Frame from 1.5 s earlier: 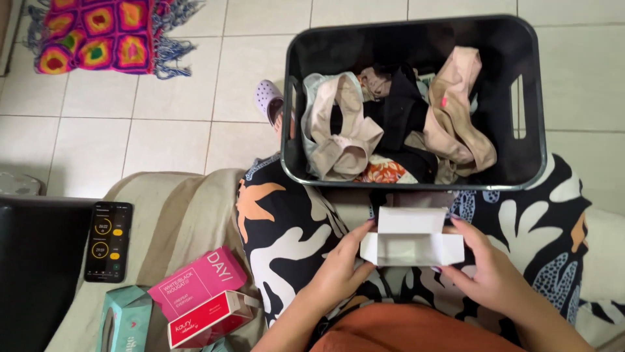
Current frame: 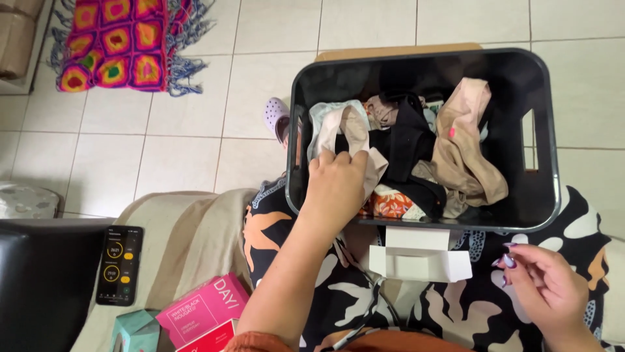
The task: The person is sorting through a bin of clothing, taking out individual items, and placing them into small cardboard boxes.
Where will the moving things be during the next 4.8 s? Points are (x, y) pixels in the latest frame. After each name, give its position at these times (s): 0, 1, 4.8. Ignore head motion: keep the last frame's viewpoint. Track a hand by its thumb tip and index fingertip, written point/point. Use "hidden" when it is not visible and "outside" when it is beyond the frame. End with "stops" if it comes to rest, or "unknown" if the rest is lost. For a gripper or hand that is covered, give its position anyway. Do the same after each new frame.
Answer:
pale pink underwear: (350, 137) (386, 159) (408, 230)
left hand: (348, 179)/(358, 160) (322, 106)/(352, 53) (301, 279)/(274, 259)
right hand: (510, 266)/(514, 249) (457, 167)/(430, 139) (558, 210)/(564, 153)

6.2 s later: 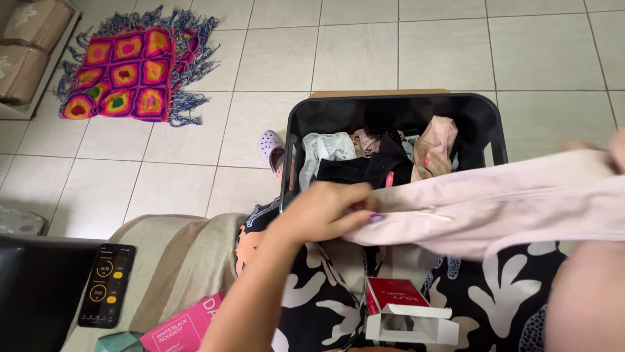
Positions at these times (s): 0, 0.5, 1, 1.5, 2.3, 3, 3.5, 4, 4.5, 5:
pale pink underwear: (488, 207) (424, 201) (434, 204) (468, 192) (398, 222) (415, 194) (407, 187) (406, 196) (413, 211) (424, 187)
left hand: (372, 216)/(370, 210) (313, 192)/(294, 166) (312, 196)/(298, 196) (382, 211)/(388, 166) (419, 185)/(426, 183) (384, 184)/(376, 173) (383, 225)/(369, 205) (391, 182)/(391, 178) (400, 192)/(400, 183) (395, 165)/(399, 154)

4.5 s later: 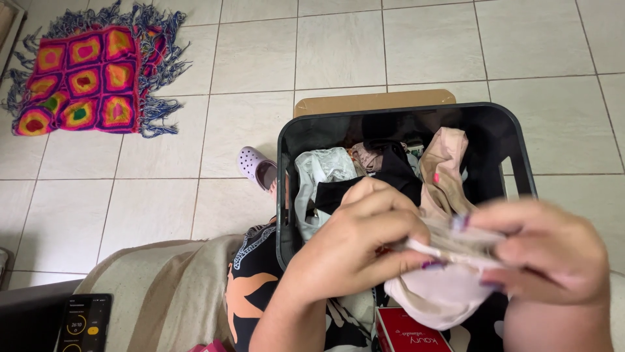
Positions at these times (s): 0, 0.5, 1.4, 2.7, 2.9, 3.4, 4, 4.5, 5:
pale pink underwear: (444, 274) (452, 237) (446, 251) (474, 217) (477, 208) (473, 228) (464, 242) (463, 165) (420, 185)
left hand: (431, 259)/(427, 243) (421, 220)/(424, 206) (435, 244)/(419, 211) (433, 233)/(423, 218) (425, 233)/(416, 210) (418, 212)/(447, 214) (447, 240)/(408, 247) (435, 211)/(383, 149) (434, 198)/(418, 155)
right hand: (485, 275)/(499, 264) (478, 205)/(492, 177) (470, 224)/(476, 211) (504, 185)/(526, 181) (511, 178)/(535, 176) (513, 227)/(527, 219) (490, 207)/(506, 205) (504, 169)/(530, 175) (455, 198)/(449, 175)

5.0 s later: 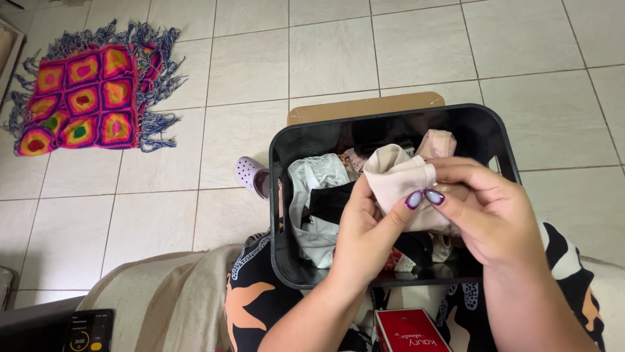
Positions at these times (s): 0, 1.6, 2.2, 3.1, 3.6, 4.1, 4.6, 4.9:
red Kaury cardboard box with white flaps: (409, 332) (410, 350) (419, 319) (420, 309) (405, 314) (408, 327) (407, 321) (433, 344)
pale pink underwear: (402, 186) (484, 256) (473, 305) (413, 314) (408, 333) (383, 337) (390, 333) outside
left hand: (413, 198)/(398, 157) outside outside/(398, 321) (406, 338)/(387, 288) (369, 332)/(359, 290) (365, 314)/(363, 287) (357, 314)/(362, 288) outside/(388, 313)
right hand: (437, 197)/(431, 175) (514, 268)/(503, 247) (497, 308)/(485, 284) (435, 319)/(425, 312) (460, 334)/(439, 308) (423, 316)/(387, 314) (467, 332)/(448, 311) outside/(475, 347)

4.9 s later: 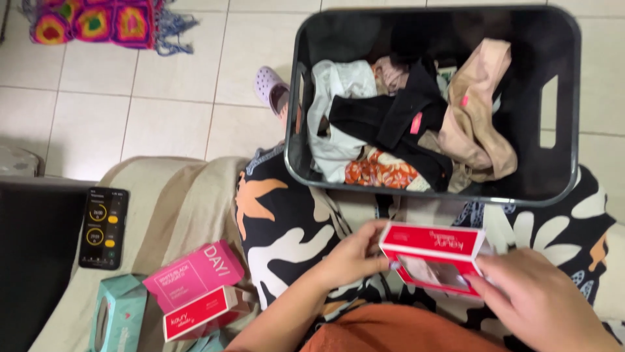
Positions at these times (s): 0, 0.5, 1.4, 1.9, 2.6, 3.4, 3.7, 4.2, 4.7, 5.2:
red Kaury cardboard box with white flaps: (433, 257) (428, 228) (432, 236) stops
pale pink underwear: (420, 269) (414, 235) hidden hidden hidden hidden hidden hidden hidden hidden
black underwear: (408, 108) (408, 108) (408, 108) (417, 102) (482, 89) (481, 95) (497, 96) (436, 84) (397, 60) (461, 122)
left hand: (391, 260)/(394, 226) (387, 262)/(390, 207) (330, 200)/(324, 204) (393, 128)/(399, 110) (443, 33)/(450, 29) (417, 38)/(425, 24) (434, 41)/(439, 36) (444, 59)/(445, 30) (462, 115)/(464, 94) (478, 116)/(479, 118)
right hand: (474, 285)/(474, 265) (429, 265)/(411, 258) (471, 119)/(456, 117) (444, 129)/(444, 112) (536, 79)/(548, 50) outside outside (518, 87)/(510, 71) (445, 110)/(430, 84) (478, 138)/(519, 72)

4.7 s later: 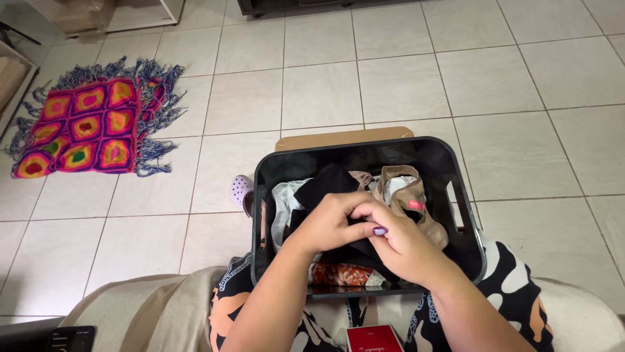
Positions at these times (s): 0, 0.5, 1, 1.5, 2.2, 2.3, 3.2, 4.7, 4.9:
black underwear: (330, 191) (383, 238) (379, 212) (327, 186) (387, 150) (384, 149) (417, 178) (425, 212) (424, 214)
left hand: (383, 230)/(382, 212) (387, 236)/(390, 235) (323, 205)/(317, 177) (189, 174)/(181, 151) (263, 147)/(254, 131) (264, 147)/(256, 131) (287, 151)/(280, 145) (398, 219)/(403, 212) (394, 215)/(405, 209)
right hand: (370, 226)/(354, 210) (391, 253)/(402, 207) (432, 204)/(416, 186) (462, 183)/(472, 171) (520, 169)/(558, 153) (517, 166)/(553, 146) (606, 168)/(588, 181) (539, 152)/(527, 157) (504, 174)/(520, 146)

